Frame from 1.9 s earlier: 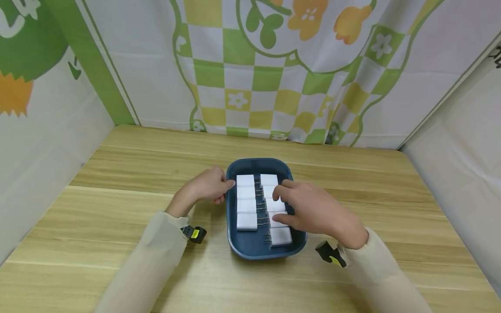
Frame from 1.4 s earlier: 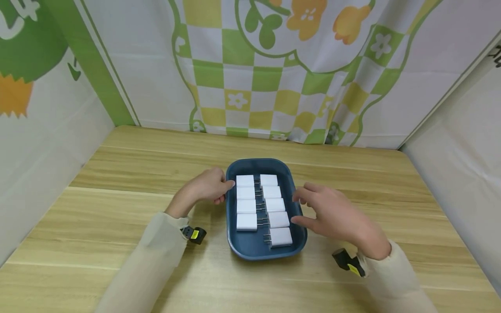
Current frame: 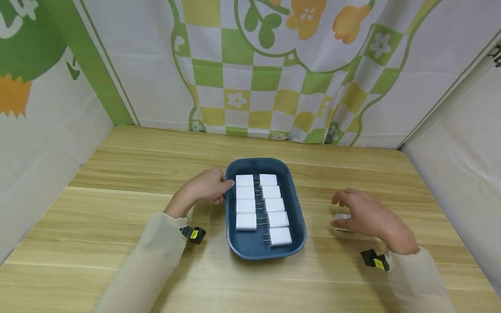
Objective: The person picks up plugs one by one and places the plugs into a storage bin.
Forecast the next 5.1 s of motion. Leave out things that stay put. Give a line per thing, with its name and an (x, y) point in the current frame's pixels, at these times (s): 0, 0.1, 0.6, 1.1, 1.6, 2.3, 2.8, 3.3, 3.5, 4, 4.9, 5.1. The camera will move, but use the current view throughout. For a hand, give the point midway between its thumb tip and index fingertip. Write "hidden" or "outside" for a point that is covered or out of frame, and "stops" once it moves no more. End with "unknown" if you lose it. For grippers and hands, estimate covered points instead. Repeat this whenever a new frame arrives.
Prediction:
white plug: (342, 222) (342, 222) (343, 221) (342, 221) (342, 222) (338, 215) (333, 212) (328, 211) (324, 212) (307, 209) (277, 214) (272, 216)
right hand: (323, 214) (324, 215) (331, 224) (331, 223) (330, 222) (324, 214) (318, 209) (313, 209) (309, 209) (293, 208) (266, 213) (261, 215)

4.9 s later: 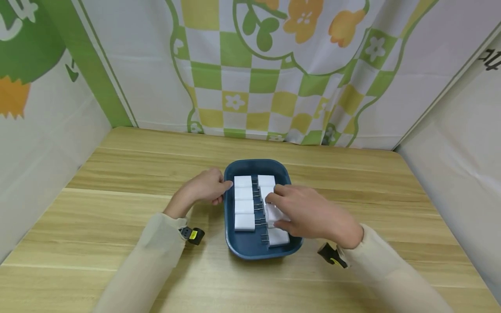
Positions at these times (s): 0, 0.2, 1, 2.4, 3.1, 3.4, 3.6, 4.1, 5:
white plug: (276, 214) (270, 216) (257, 227) (244, 241) (244, 243) (243, 244) (243, 244) (244, 244) (244, 239)
right hand: (264, 214) (259, 215) (246, 226) (238, 240) (237, 241) (238, 239) (237, 239) (236, 237) (236, 231)

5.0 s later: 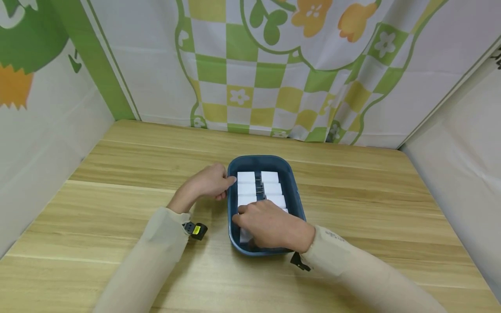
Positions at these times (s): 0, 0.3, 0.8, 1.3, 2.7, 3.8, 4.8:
right hand: (239, 228) (239, 228) (251, 227) (252, 231) (245, 231) (265, 225) (287, 190)

